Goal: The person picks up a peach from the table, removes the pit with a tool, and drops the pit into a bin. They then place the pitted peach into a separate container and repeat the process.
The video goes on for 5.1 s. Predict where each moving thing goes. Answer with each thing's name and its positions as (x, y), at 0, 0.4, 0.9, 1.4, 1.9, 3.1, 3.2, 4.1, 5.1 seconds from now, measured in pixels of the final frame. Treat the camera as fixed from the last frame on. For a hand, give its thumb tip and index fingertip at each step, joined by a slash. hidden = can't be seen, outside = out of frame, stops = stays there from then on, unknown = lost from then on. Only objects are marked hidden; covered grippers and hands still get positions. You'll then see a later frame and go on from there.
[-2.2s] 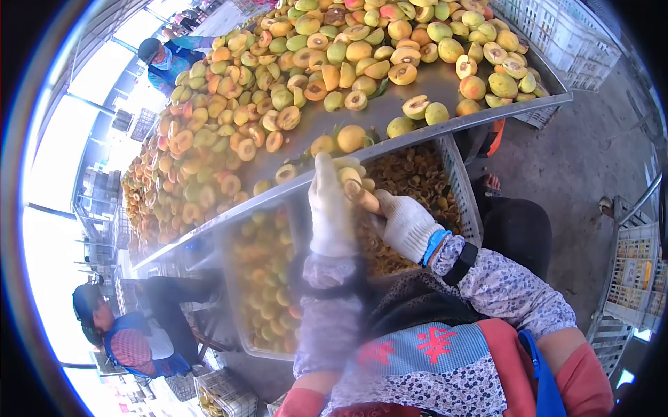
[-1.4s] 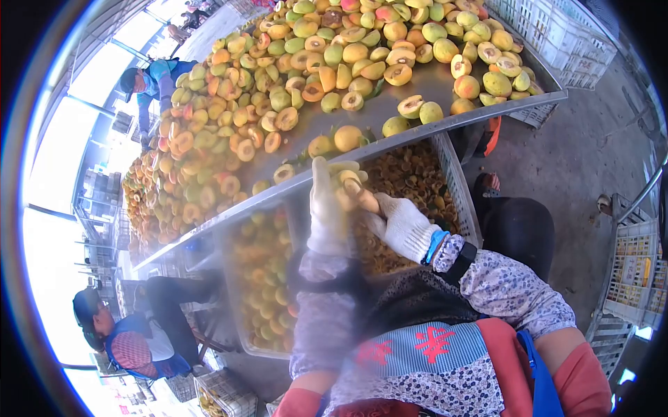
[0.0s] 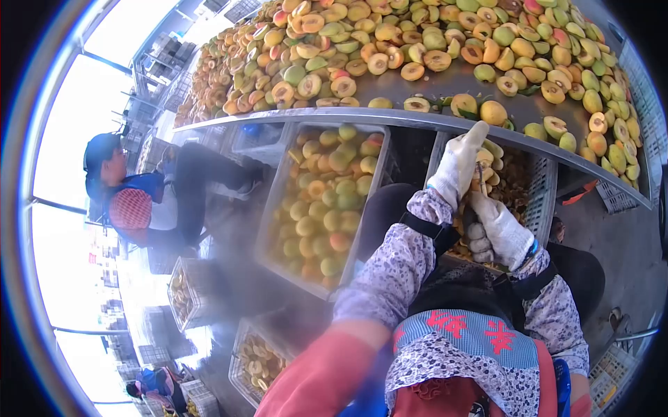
wooden-handled pitting tool: (479, 183) (483, 179) (490, 197) (485, 204) (473, 189) (516, 150) (515, 152) (506, 168) (502, 179)
yellow peach half: (483, 163) (486, 158) (465, 147) hidden hidden hidden hidden hidden hidden
yellow-orange peach half: (493, 113) (493, 113) (493, 113) (493, 113) (493, 113) (517, 127) (516, 130) (497, 143) (498, 151)
left hand: (481, 121)/(494, 153) (468, 111)/(491, 142) (435, 106)/(466, 123) (295, 189)/(286, 178) (438, 88)/(434, 73) (512, 93)/(526, 108) (510, 92)/(524, 110) (498, 103)/(503, 125) (480, 109)/(508, 135)
right hand: (474, 190)/(474, 218) (479, 191)/(474, 214) (477, 209)/(479, 198) (478, 210)/(487, 209) (472, 200)/(485, 201) (512, 167)/(515, 173) (511, 169)/(513, 176) (502, 188)/(513, 186) (496, 191)/(490, 190)

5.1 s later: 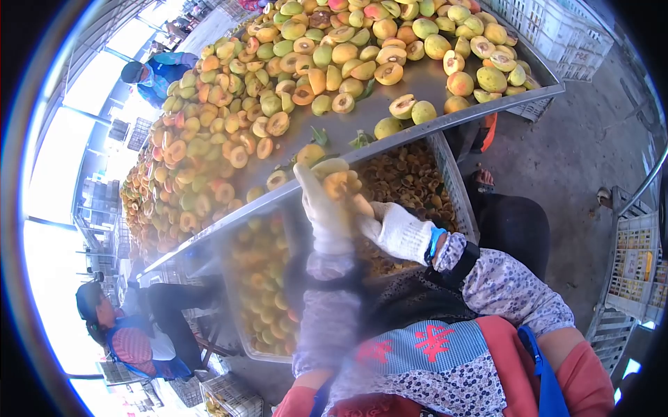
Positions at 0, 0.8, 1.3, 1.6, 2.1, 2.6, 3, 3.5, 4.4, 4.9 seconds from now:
wooden-handled pitting tool: (360, 204) (364, 198) (358, 210) (356, 210) (345, 216) (349, 224) (350, 222) (389, 218) (362, 215) (366, 199)
yellow-orange peach half: (341, 185) (345, 184) (334, 195) (333, 196) (325, 197) (336, 205) (325, 204) (244, 231) hidden hidden
left hand: (295, 168)/(339, 165) (314, 163)/(343, 158) (313, 174)/(337, 174) (305, 175)/(333, 172) (288, 180)/(319, 176) (319, 173)/(344, 189) (297, 185)/(316, 183) (211, 228)/(230, 217) (269, 177)/(266, 161) (313, 167)/(322, 138)
right hand: (356, 222)/(359, 219) (358, 219)/(361, 216) (358, 225)/(362, 223) (356, 228)/(358, 224) (342, 236)/(344, 241) (341, 238)/(357, 251) (353, 241)/(357, 235) (388, 228)/(401, 219) (363, 226)/(379, 217) (370, 213)/(385, 203)

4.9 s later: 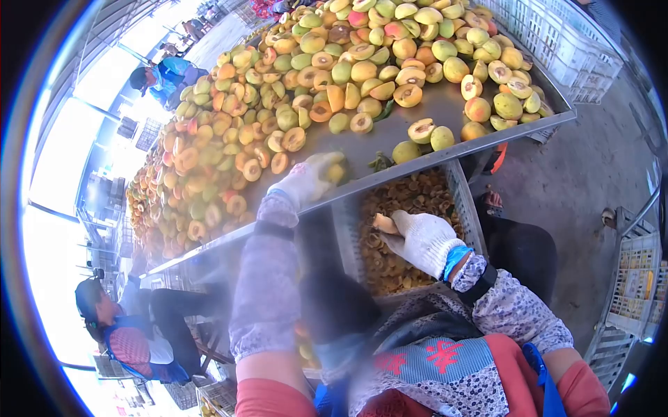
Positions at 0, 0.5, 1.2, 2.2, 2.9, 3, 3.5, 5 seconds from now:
wooden-handled pitting tool: (383, 223) (375, 199) (369, 210) (367, 241) (375, 250) (393, 254) (392, 253) (444, 172)
golden peach half: (333, 171) (321, 165) (355, 199) (352, 219) (306, 222) (286, 227) hidden hidden
left hand: (330, 187)/(340, 158) (304, 147)/(329, 154) (315, 179)/(359, 176) (314, 186)/(355, 203) (265, 203)/(278, 211) (240, 216)/(259, 215) (248, 293)/(237, 290) (328, 154)/(325, 162)
right hand: (386, 237)/(401, 227) (376, 217)/(382, 208) (372, 225)/(384, 226) (358, 262)/(368, 267) (383, 266)/(387, 256) (396, 262)/(405, 253) (389, 263)/(402, 255) (428, 190)/(431, 178)

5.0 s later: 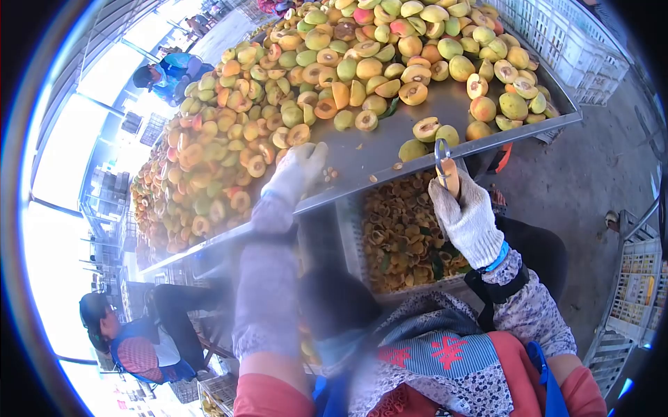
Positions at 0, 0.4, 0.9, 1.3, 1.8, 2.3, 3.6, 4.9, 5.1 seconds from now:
wooden-handled pitting tool: (448, 172) (457, 168) (449, 174) (432, 178) (372, 186) (358, 207) (369, 243) (378, 235) (382, 232)
large orange peach half: (340, 95) (340, 95) (343, 87) (337, 138) (351, 188) (343, 195) (320, 192) hidden hidden
green peach half: (344, 120) (344, 120) (344, 120) (351, 162) (350, 156) stops
red-orange peach half: (326, 108) (326, 108) (328, 115) (329, 120) (327, 136) stops
left hand: (333, 151)/(329, 160) (372, 160)/(365, 175) (358, 95)/(341, 76) (356, 128)/(347, 126) (322, 166)/(357, 163) (310, 181)/(337, 170) (276, 187)/(299, 178) (281, 129)/(271, 125) (306, 131)/(295, 129)
right hand: (431, 189)/(435, 178) (442, 185)/(442, 179) (436, 187)/(436, 177) (421, 195)/(422, 184) (373, 206)/(379, 196) (360, 224)/(370, 219) (371, 258)/(382, 257) (381, 247)/(397, 239) (385, 245)/(402, 236)

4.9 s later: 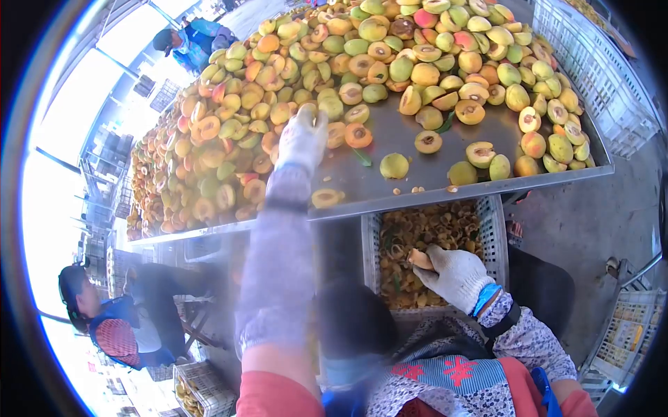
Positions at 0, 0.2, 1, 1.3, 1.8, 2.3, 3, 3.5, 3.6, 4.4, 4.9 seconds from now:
wooden-handled pitting tool: (416, 257) (423, 257) (424, 218) (415, 226) (405, 236) (409, 241) (414, 252) (413, 247) (417, 258) (436, 262) (420, 263)
orange peach half: (334, 134) (344, 133) (397, 197) (391, 211) (389, 223) (395, 220) (403, 230) (401, 227) (408, 235) (313, 231) hidden
left hand: (323, 119)/(310, 112) (349, 126)/(334, 121) (370, 179)/(396, 174) (370, 183)/(388, 178) (375, 193)/(387, 184) (382, 192)/(392, 180) (405, 202)/(418, 204) (398, 198)/(416, 197) (405, 202)/(421, 204) (284, 209)/(303, 204) (273, 245)/(258, 232)
right hand: (419, 271)/(435, 264) (426, 271)/(442, 263) (422, 237)/(432, 232) (413, 245)/(425, 242) (402, 253)/(414, 253) (402, 254)/(407, 266) (407, 264)/(412, 287) (412, 260)/(412, 288) (410, 264)/(416, 290) (431, 272)/(445, 266) (415, 273)/(430, 266)

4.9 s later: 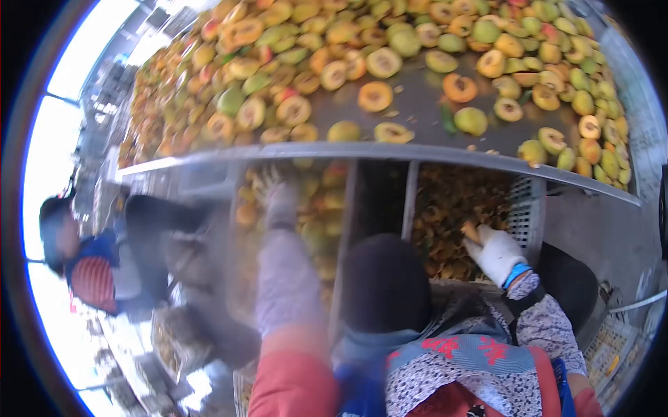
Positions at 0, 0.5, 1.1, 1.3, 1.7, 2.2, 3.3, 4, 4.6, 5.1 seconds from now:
wooden-handled pitting tool: (472, 232) (495, 224) (511, 212) (535, 191) (514, 190) (505, 202) (490, 232) (505, 202) (519, 202) (517, 193)
pale yellow-green peach half: (383, 64) (383, 64) (429, 82) (498, 140) (512, 174) (503, 180) (487, 168) hidden hidden hidden
small orange peach half: (375, 97) (375, 97) (375, 97) (375, 97) (375, 97) (375, 97) (375, 97) (375, 97) (409, 90) (521, 176)
left hand: (290, 183)/(275, 165) (338, 82)/(315, 63) (443, 83)/(428, 75) (500, 97)/(499, 105) (509, 129)/(519, 141) (495, 137)/(508, 156) (458, 112)/(484, 134) (314, 190)/(298, 180) (430, 83)/(415, 78) (521, 131)/(532, 152)
right hand: (467, 242)/(479, 239) (496, 238)/(506, 235) (509, 231)/(520, 223) (530, 211)/(530, 207) (511, 210)/(509, 211) (500, 221)/(489, 225) (483, 248)/(484, 252) (500, 215)/(510, 217) (514, 219)/(510, 222) (515, 213)/(519, 214)

